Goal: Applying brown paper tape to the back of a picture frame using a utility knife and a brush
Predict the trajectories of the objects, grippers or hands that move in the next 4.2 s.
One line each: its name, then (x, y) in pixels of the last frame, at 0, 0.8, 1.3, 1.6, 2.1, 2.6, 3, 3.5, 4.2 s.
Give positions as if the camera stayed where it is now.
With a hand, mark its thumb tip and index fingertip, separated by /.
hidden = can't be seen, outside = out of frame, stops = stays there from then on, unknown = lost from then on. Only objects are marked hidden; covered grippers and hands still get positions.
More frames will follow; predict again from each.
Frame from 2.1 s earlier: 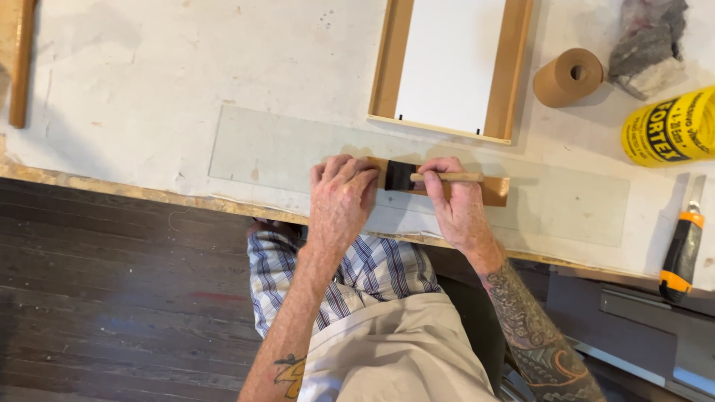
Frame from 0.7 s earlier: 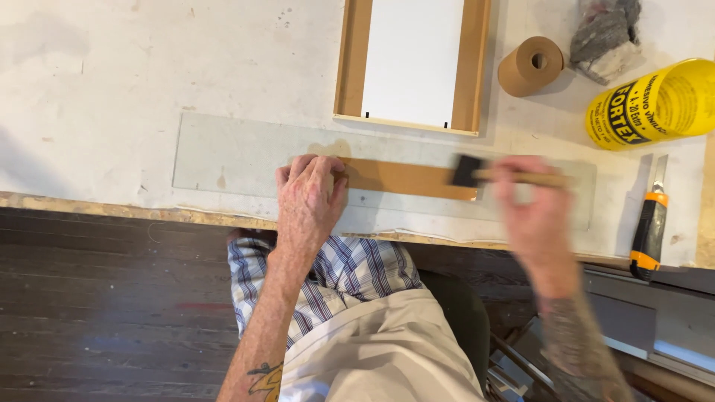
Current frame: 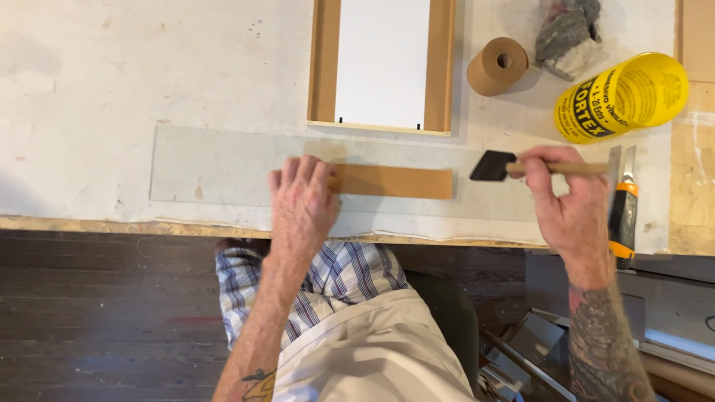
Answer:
foam brush with wooden handle: (534, 168) (278, 180) (282, 160) (600, 82) (643, 82) (636, 79) stops
strip of brown paper tape: (382, 181) (356, 188) (361, 183) (380, 181) (403, 180) (404, 178) (381, 157) (383, 142) (380, 119)
left hand: (327, 188)/(332, 174) (442, 225)/(411, 215) (444, 224)/(412, 189) (423, 218)/(415, 182) (404, 187)/(422, 171) (400, 187)/(403, 157) (365, 187)/(317, 142) (313, 146)/(301, 107) (315, 115)/(316, 71)
right hand: (529, 160)/(521, 160) (264, 180)/(293, 174) (274, 169)/(300, 164) (586, 86)/(591, 79) (638, 67)/(662, 82) (461, 199)/(465, 181) (428, 182)/(436, 174) (451, 143)/(458, 139) (439, 129)/(444, 124)

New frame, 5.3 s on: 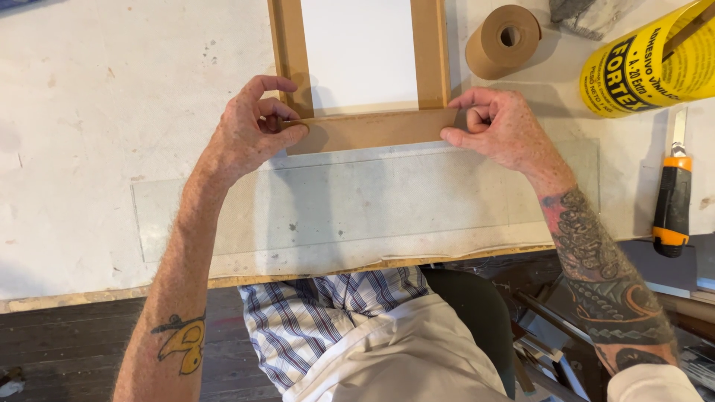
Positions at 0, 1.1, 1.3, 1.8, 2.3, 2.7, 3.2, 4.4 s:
left hand: (303, 138)/(293, 90) (303, 139)/(295, 92) (302, 135)/(297, 92) (296, 140)/(295, 95) (290, 147)/(284, 113) (282, 144)/(280, 153) (281, 144)/(281, 156) (309, 182)/(299, 156)
right hand: (446, 141)/(451, 117) (456, 134)/(472, 112) (453, 138)/(469, 115) (455, 137)/(469, 118) (456, 137)/(473, 118) (456, 136)/(471, 117) (457, 135)/(473, 116) (351, 193)/(336, 168)

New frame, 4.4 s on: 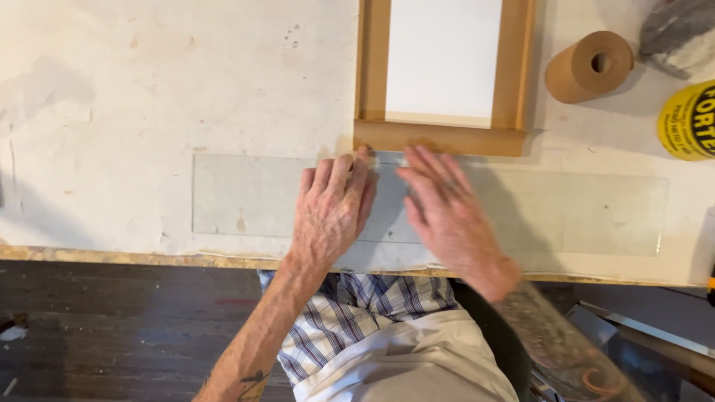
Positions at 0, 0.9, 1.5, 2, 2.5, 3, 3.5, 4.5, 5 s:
strip of brown paper tape: (439, 138) (439, 144) (440, 133) (440, 133) (440, 133) (440, 133) (445, 132) (459, 140) (459, 140)
black and orange utility knife: (711, 290) (711, 290) (711, 290) (711, 290) (711, 290) (711, 290) (711, 290) (711, 290) outside
left hand: (369, 179)/(365, 153) (369, 175)/(367, 147) (323, 108)/(318, 84) (351, 65)/(329, 43) (349, 63)/(337, 32) (340, 91)/(325, 46) (357, 184)/(357, 137) (588, 336)/(621, 248) (386, 203)/(383, 176)
right hand: (409, 197)/(402, 169) (509, 201)/(519, 173) (561, 102)/(659, 15) (540, 78)/(549, 47) (554, 58)/(548, 34) (541, 96)/(540, 65) (390, 196)/(393, 142) outside/(636, 310) outside

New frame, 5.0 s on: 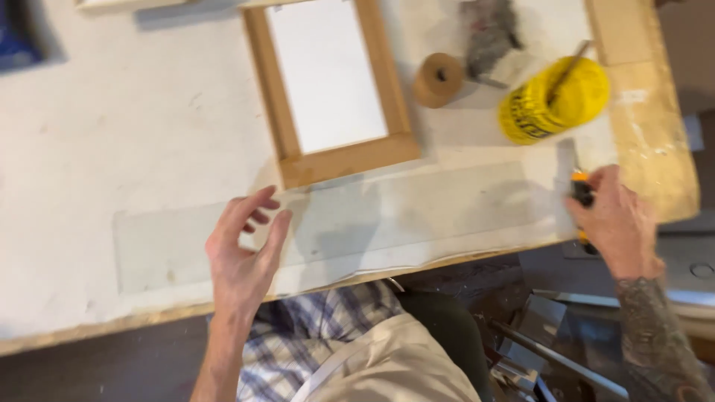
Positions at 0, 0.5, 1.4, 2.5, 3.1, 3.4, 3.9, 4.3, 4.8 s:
strip of brown paper tape: (350, 160) (350, 160) (334, 157) (328, 154) (326, 155) (329, 156) (375, 150) (380, 165) (391, 170)
black and orange utility knife: (581, 199) (575, 196) (299, 229) (292, 223) (303, 250) (315, 261) (426, 233) (427, 230) (429, 212)
left hand: (284, 215)/(277, 194) (273, 199)/(264, 174) (273, 176)/(260, 156) (265, 169)/(259, 161) (270, 174)/(258, 161) (275, 179)/(260, 159) (365, 137)/(365, 137) (398, 135)/(408, 118) (413, 112)/(421, 121)
right hand: (571, 201)/(597, 188) (566, 248)/(569, 213) (280, 224)/(278, 202) (275, 219)/(273, 198) (283, 248)/(281, 223) (291, 256)/(296, 231) (406, 222)/(407, 203) (411, 218)/(406, 198) (414, 202)/(408, 180)

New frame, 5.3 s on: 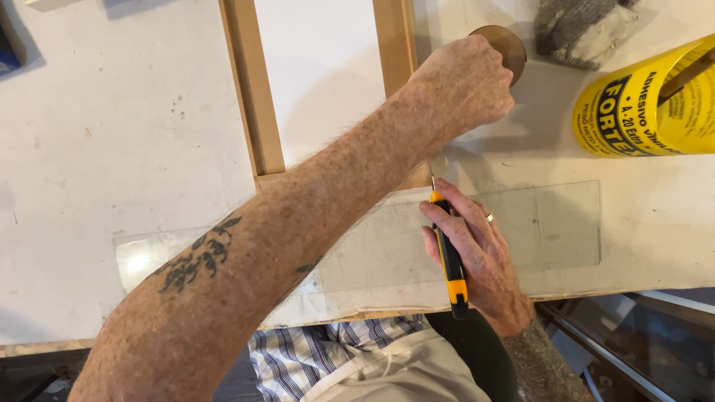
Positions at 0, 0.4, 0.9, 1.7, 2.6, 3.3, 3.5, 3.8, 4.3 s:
strip of brown paper tape: (411, 179) (277, 182) (277, 181) (287, 182) (335, 171) (332, 179) (338, 177) stops
black and orange utility knife: (449, 246) (444, 239) (444, 256) outside (647, 211) stops
left hand: (447, 96)/(463, 107) (454, 96)/(464, 104) (451, 91)/(460, 101) (434, 111)/(450, 128) (273, 205)/(263, 204) (262, 206)/(255, 202) (263, 207)/(252, 195) (262, 204)/(263, 198) (272, 204)/(271, 202)
right hand: (426, 227)/(424, 205) (423, 222)/(422, 200) (422, 242)/(424, 218) (694, 303)/outside (408, 185)/(409, 178) (288, 199)/(282, 195) (290, 202)/(282, 196) (362, 192)/(358, 184) (392, 187)/(400, 177)

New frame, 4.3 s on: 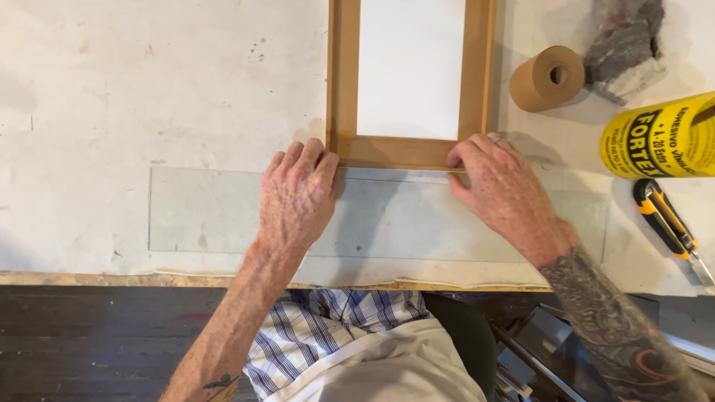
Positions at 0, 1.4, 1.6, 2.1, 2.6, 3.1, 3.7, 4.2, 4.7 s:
strip of brown paper tape: (404, 153) (405, 154) (408, 157) (391, 155) (386, 166) stops
gray rag: (624, 51) (624, 51) (624, 51) (624, 51) (624, 51) outside (337, 109) (337, 94) (336, 112)
left hand: (330, 173)/(331, 171) (323, 174)/(330, 169) (327, 174)/(331, 169) (355, 175)/(357, 160) (327, 163)/(317, 162) (371, 221)/(349, 178) (388, 224)/(342, 170) (394, 226)/(347, 176) (395, 226)/(348, 176)
right hand: (448, 177)/(456, 169) (472, 180)/(473, 173) (462, 185)/(470, 174) (407, 184)/(405, 169) (542, 91)/(554, 75) (556, 40)/(523, 24) (342, 151)/(315, 152) (340, 136)/(326, 134) (332, 158)/(325, 159)

